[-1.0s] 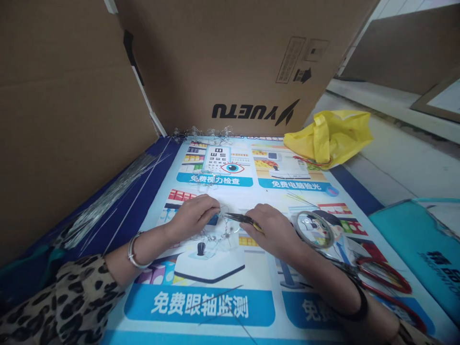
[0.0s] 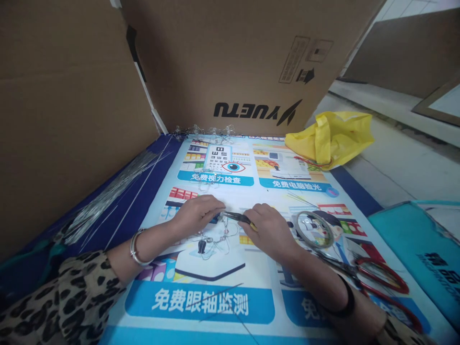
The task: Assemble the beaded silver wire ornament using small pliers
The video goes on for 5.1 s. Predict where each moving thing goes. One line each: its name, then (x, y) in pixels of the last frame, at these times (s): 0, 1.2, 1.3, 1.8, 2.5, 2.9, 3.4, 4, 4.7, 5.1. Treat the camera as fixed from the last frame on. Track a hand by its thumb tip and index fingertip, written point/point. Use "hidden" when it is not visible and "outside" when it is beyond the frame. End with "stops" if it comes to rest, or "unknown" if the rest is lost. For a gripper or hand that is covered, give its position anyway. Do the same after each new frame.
small yellow-handled pliers: (241, 218) (246, 215) (247, 215) (247, 214) (247, 216) (243, 231) (244, 225) (243, 191) (251, 188) (241, 246)
short thin silver wire: (249, 332) (249, 332) (249, 332) (249, 332) (249, 332) (245, 281) (237, 235) (236, 197) (232, 187) (224, 194)
left hand: (221, 210)/(226, 208) (210, 207)/(219, 207) (207, 204)/(217, 203) (216, 303)/(222, 296) (215, 313)/(226, 309) (201, 293)/(216, 308) (224, 242)/(233, 245) (224, 198)/(224, 201) (208, 193)/(215, 194) (217, 199)/(221, 198)
right hand: (242, 222)/(246, 220) (245, 219)/(247, 217) (245, 219)/(247, 217) (246, 219)/(247, 214) (245, 221)/(247, 216) (244, 240)/(246, 240) (243, 241)/(243, 245) (244, 203)/(245, 207) (251, 198)/(251, 201) (248, 260)/(246, 262)

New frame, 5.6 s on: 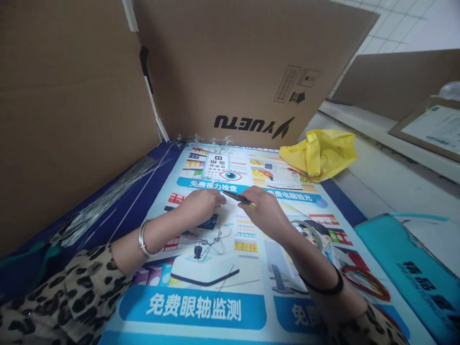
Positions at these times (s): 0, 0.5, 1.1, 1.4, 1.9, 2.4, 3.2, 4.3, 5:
small yellow-handled pliers: (241, 199) (232, 195) (235, 187) (236, 187) (237, 186) (238, 185) (242, 186) (233, 191) (231, 199)
short thin silver wire: (229, 201) (229, 200) (224, 196) (224, 195) (224, 195) (224, 193) (224, 194) (223, 196) (215, 191)
left hand: (214, 204)/(221, 206) (214, 200)/(218, 204) (220, 197)/(220, 197) (223, 195)/(220, 195) (224, 195)/(219, 195) (226, 195)/(219, 196) (223, 193)/(216, 195) (224, 191)/(220, 197) (216, 185)/(212, 189)
right hand: (241, 203)/(238, 205) (235, 203)/(232, 205) (225, 198)/(229, 198) (225, 197)/(229, 196) (225, 195)/(230, 194) (225, 194)/(229, 194) (233, 192)/(233, 194) (227, 200)/(229, 204) (237, 200)/(235, 195)

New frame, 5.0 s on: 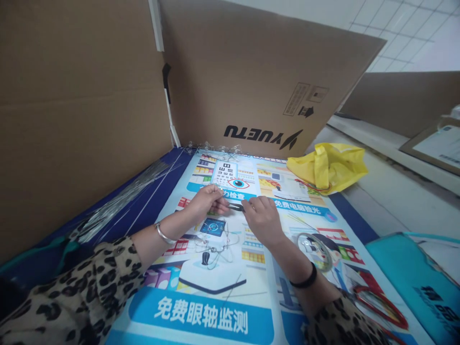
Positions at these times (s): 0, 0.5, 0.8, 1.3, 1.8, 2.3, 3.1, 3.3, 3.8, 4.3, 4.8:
small yellow-handled pliers: (239, 207) (238, 210) (237, 210) (238, 211) (239, 209) (239, 210) (242, 209) (241, 211) (235, 212) stops
short thin silver wire: (224, 198) (224, 202) (224, 202) (223, 199) (223, 199) (223, 199) (225, 200) (223, 198) (223, 203) (222, 207) (223, 207)
left hand: (226, 192)/(222, 195) (227, 195)/(222, 198) (226, 196)/(223, 198) (227, 190)/(222, 196) (228, 193)/(223, 197) (229, 193)/(223, 196) (228, 196)/(225, 199) (226, 196)/(223, 198) (227, 198)/(223, 202) stops

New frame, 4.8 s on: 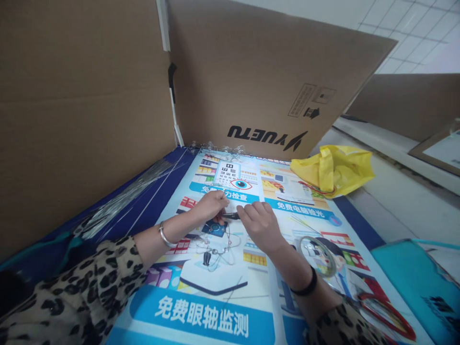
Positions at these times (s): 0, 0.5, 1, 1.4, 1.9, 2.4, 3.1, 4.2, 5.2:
small yellow-handled pliers: (235, 216) (237, 215) (240, 221) (248, 219) (249, 220) (253, 229) (251, 232) (249, 232) (247, 225)
short thin silver wire: (225, 208) (227, 207) (231, 213) (233, 207) (233, 210) (226, 209) (226, 224) stops
left hand: (230, 201)/(227, 205) (232, 200)/(228, 205) (234, 210)/(232, 212) (233, 205)/(230, 210) (235, 209)/(232, 215) (225, 210)/(227, 214) (219, 228)/(223, 230) (216, 227)/(221, 229) (217, 222)/(223, 223)
right hand: (243, 213)/(238, 209) (244, 215)/(242, 217) (239, 224)/(242, 225) (247, 223)/(250, 224) (247, 223)/(250, 225) (256, 231)/(256, 230) (259, 233)/(255, 229) (258, 233)/(253, 228) (256, 224)/(250, 222)

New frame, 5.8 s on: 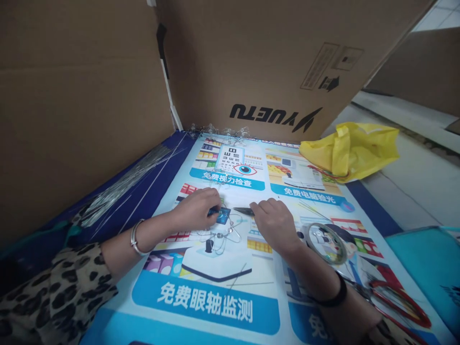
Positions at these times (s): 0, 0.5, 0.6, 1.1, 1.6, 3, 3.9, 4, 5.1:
small yellow-handled pliers: (248, 211) (246, 213) (246, 212) (246, 213) (247, 210) (241, 221) stops
left hand: (215, 212)/(218, 213) (216, 215)/(222, 212) (216, 214)/(221, 212) (215, 213)/(219, 212) (227, 212)/(228, 210) (225, 211)/(223, 214) stops
right hand: (257, 210)/(252, 206) (256, 211)/(250, 207) (255, 212)/(250, 208) (255, 212)/(250, 208) (255, 211)/(250, 207) (256, 224)/(253, 226) (252, 221)/(249, 223) stops

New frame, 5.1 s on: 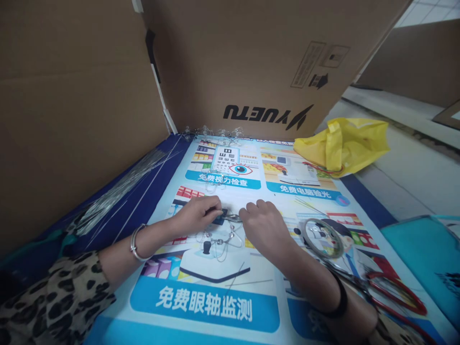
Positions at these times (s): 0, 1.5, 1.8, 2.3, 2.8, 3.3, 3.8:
small yellow-handled pliers: (236, 218) (236, 218) (236, 218) (237, 219) (245, 219) (248, 226) (244, 217)
right hand: (250, 219)/(247, 222) (250, 219)/(247, 222) (250, 218)/(247, 222) (250, 220)/(248, 223) (257, 218)/(255, 222) (262, 226)/(259, 229) (255, 215)/(253, 218)

